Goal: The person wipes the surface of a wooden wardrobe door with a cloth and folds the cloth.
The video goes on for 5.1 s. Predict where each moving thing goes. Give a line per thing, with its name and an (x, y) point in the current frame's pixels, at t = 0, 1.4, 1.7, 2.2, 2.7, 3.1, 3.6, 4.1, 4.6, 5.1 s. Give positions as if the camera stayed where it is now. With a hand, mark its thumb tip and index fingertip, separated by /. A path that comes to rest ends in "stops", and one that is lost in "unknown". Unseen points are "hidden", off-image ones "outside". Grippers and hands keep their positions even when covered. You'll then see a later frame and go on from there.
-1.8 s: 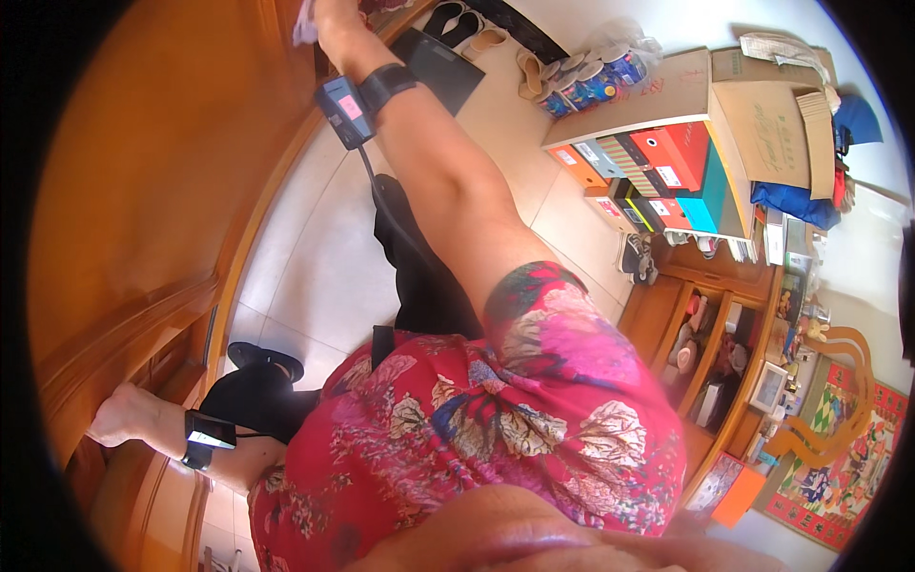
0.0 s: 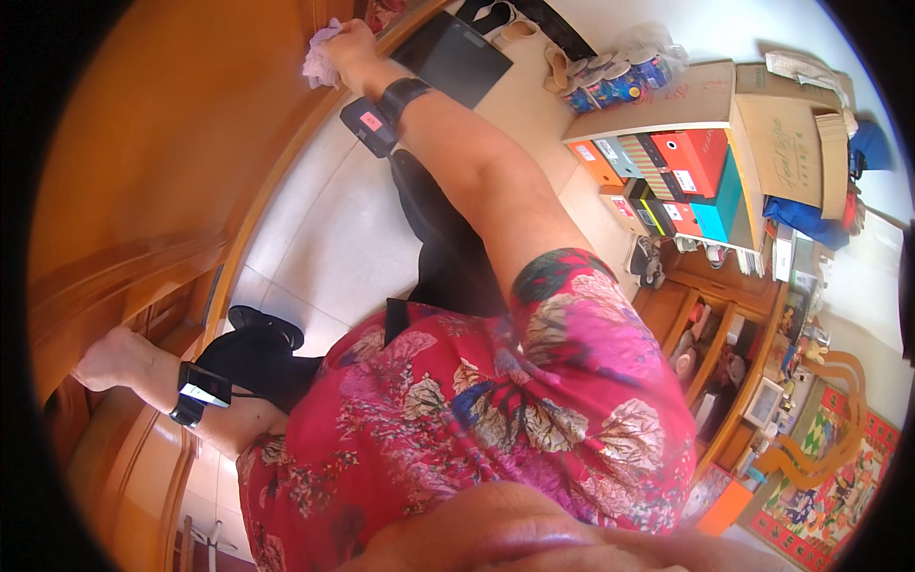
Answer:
pale pink cleaning cloth: (320, 57) (311, 46) (273, 44) (304, 90) (305, 128) (254, 213) (323, 106) (244, 263) (319, 120) (278, 114)
left hand: (83, 323)/(82, 318) (67, 335)/(64, 313) (74, 344)/(70, 328) (74, 355)/(77, 348) (89, 407)/(87, 396) (75, 377)/(75, 358) (87, 377)/(82, 358) (85, 387)/(85, 370) (100, 362)/(98, 357) (86, 365)/(80, 345)
right hand: (325, 26)/(332, 24) (286, 65)/(302, 44) (263, 41)/outside (297, 104)/(315, 60) (302, 126)/(302, 109) (258, 196)/(259, 187) (325, 87)/(312, 88) (247, 206)/(225, 232) (333, 88)/(313, 90) (251, 149)/(278, 103)

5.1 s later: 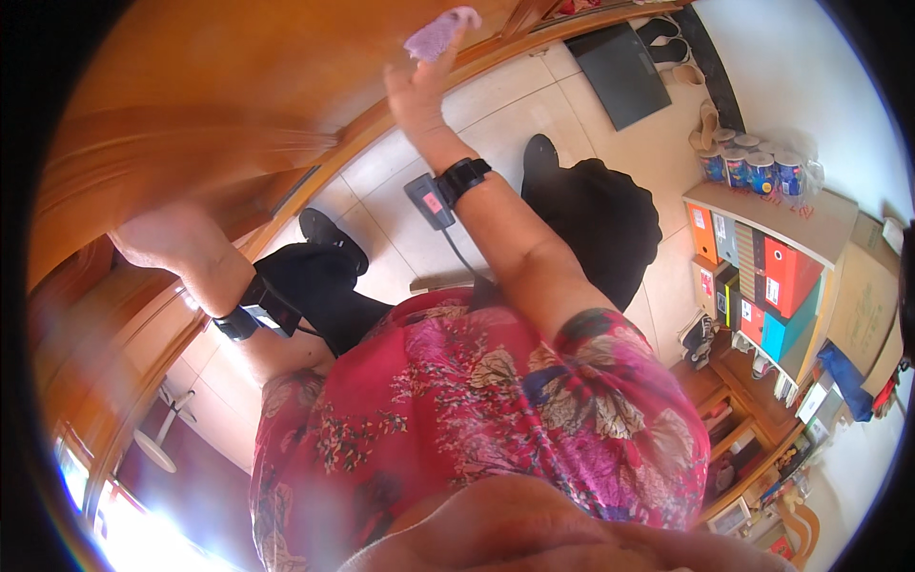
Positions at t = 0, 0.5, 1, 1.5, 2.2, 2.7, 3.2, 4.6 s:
pale pink cleaning cloth: (437, 34) (440, 51) (423, 75) (357, 117) (241, 61) hidden (349, 4) (322, 39)
left hand: (108, 199)/(112, 174) (127, 147)/(122, 142) (108, 197)/(112, 175) (191, 159)/(182, 149) (274, 68)/(283, 51) unknown
right hand: (393, 54)/(443, 24) (429, 55)/(447, 38) (405, 71)/(414, 54) (338, 125)/(340, 100) (385, 155)/(366, 122) (379, 178)/(373, 176) (377, 199)/(371, 189) (366, 184)/(355, 175)

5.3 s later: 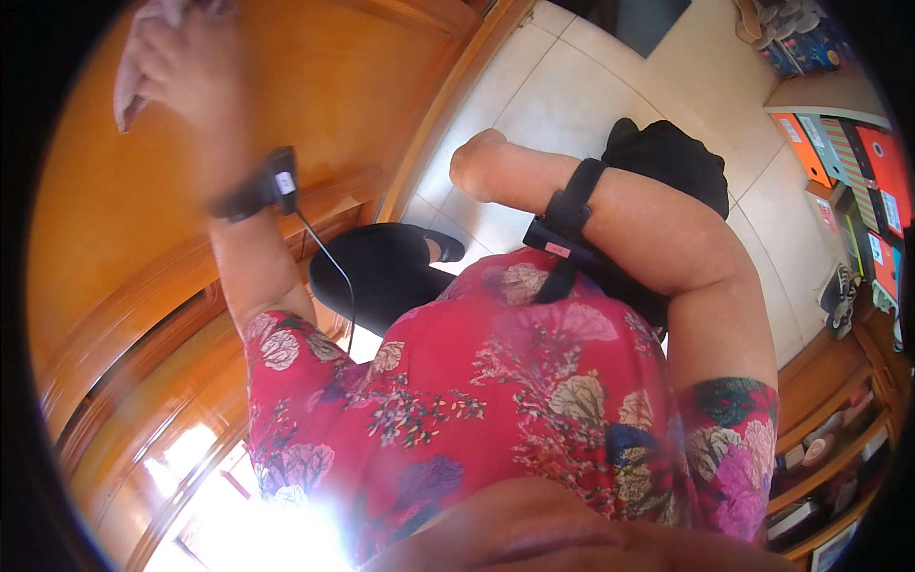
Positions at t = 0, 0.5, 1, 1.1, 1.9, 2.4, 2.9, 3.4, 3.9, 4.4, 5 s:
pale pink cleaning cloth: (143, 51) (401, 54) (361, 40) outside (394, 91) (369, 77) (387, 92) (402, 107) (335, 94) (169, 126) (411, 110)
left hand: (228, 6)/(214, 0) (423, 73)/(427, 45) (384, 60)/(390, 35) (329, 15)/outside (412, 119)/(410, 90) (389, 100)/(392, 71) unknown
right hand: (477, 177)/(469, 178) (483, 195)/(479, 195) (485, 177)/(481, 177) (509, 160)/(505, 162) (487, 209)/(484, 209) (500, 178)/(496, 179) (512, 149)/(501, 149) (505, 179)/(500, 180) (511, 158)/(504, 157) (527, 149)/(521, 149) (518, 170)/(514, 170)

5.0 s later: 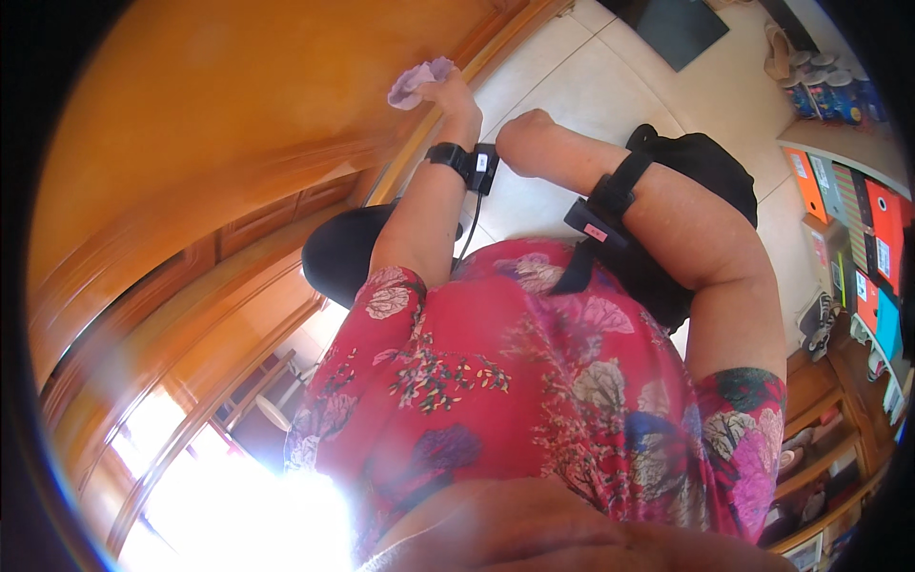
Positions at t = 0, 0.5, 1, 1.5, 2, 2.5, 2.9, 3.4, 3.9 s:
pale pink cleaning cloth: (419, 83) (463, 13) (452, 45) (398, 111) (206, 106) (89, 131) (392, 134) (95, 212) hidden
left hand: (451, 61)/(416, 62) (464, 23)/(467, 16) (452, 46)/(449, 49) (398, 104)/(405, 102) (190, 116)/(176, 109) unknown
right hand: (521, 153)/(516, 152) (522, 177)/(520, 179) (527, 161)/(523, 155) (539, 133)/(534, 122) (541, 106)/(539, 104) (557, 106)/(556, 103) stops

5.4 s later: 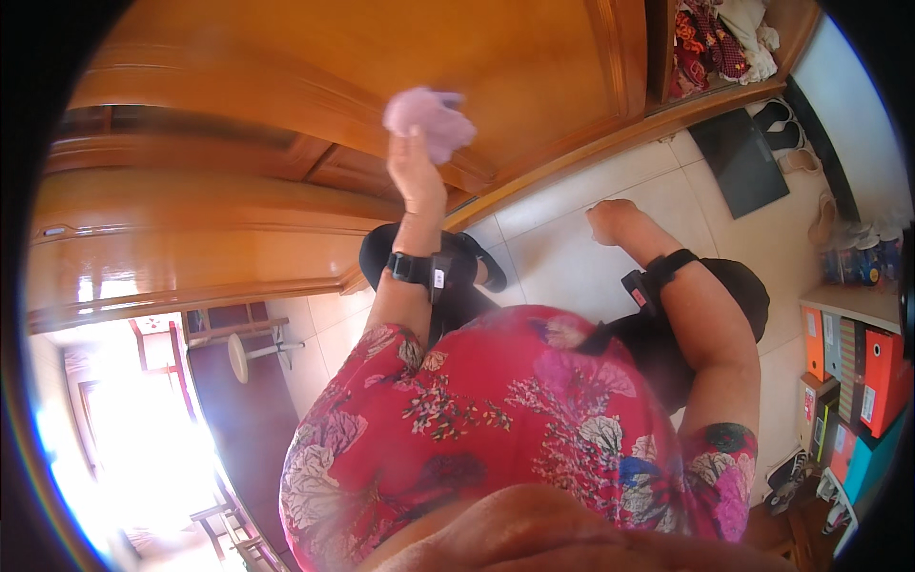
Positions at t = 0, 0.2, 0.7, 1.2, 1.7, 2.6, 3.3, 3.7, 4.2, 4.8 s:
pale pink cleaning cloth: (427, 122) (315, 97) (555, 120) outside outside hidden (590, 119) (574, 95) (684, 104) (694, 59)
left hand: (413, 123)/(417, 108) (354, 100)/(333, 86) (541, 123)/(544, 105) outside outside unknown
right hand: (596, 232)/(596, 218) (594, 229)/(595, 217) (604, 221)/(603, 216) (586, 228)/(581, 227) (586, 226)/(580, 222) (564, 232)/(562, 232) (629, 165)/(629, 155) (576, 111)/(589, 82) (671, 98)/(683, 94) (689, 60)/(714, 44)

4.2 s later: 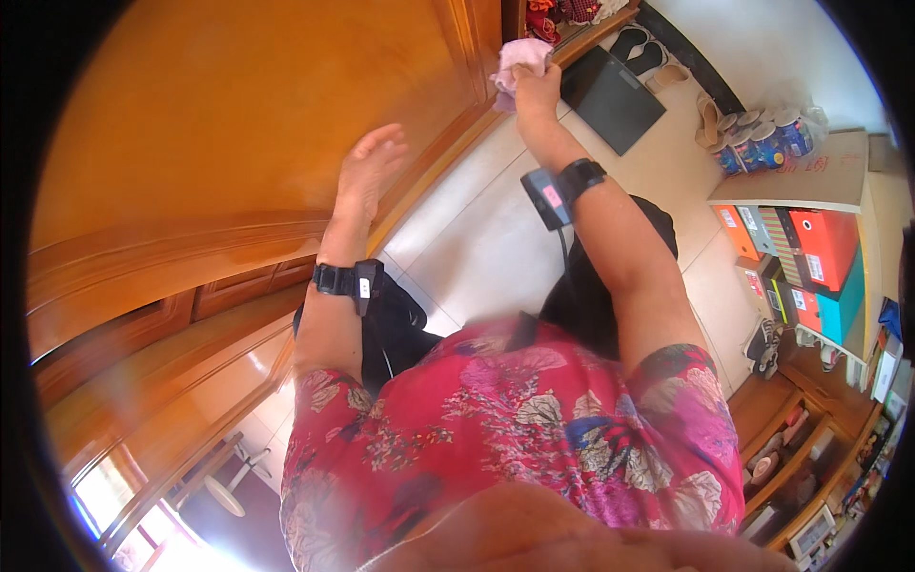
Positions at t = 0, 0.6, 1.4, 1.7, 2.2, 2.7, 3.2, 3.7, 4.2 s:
pale pink cleaning cloth: (520, 66) (515, 19) (509, 45) (519, 89) (530, 105) (437, 185) (409, 229) (423, 158) (429, 201)
left hand: (399, 143)/(405, 129) (418, 190)/(423, 179) (437, 199)/(442, 182) (442, 211)/(443, 193) (461, 228)/(460, 198) (486, 281)/(491, 260) (509, 291)/(536, 265) (507, 273)/(544, 262) (434, 198)/(442, 183)
right hand: (505, 65)/(516, 56) (510, 24)/outside (500, 65)/(520, 41) (496, 100)/(530, 76) (515, 110)/(518, 103) (424, 186)/(423, 184) (403, 230)/(398, 228) (441, 171)/(425, 162) (444, 205)/(416, 171)

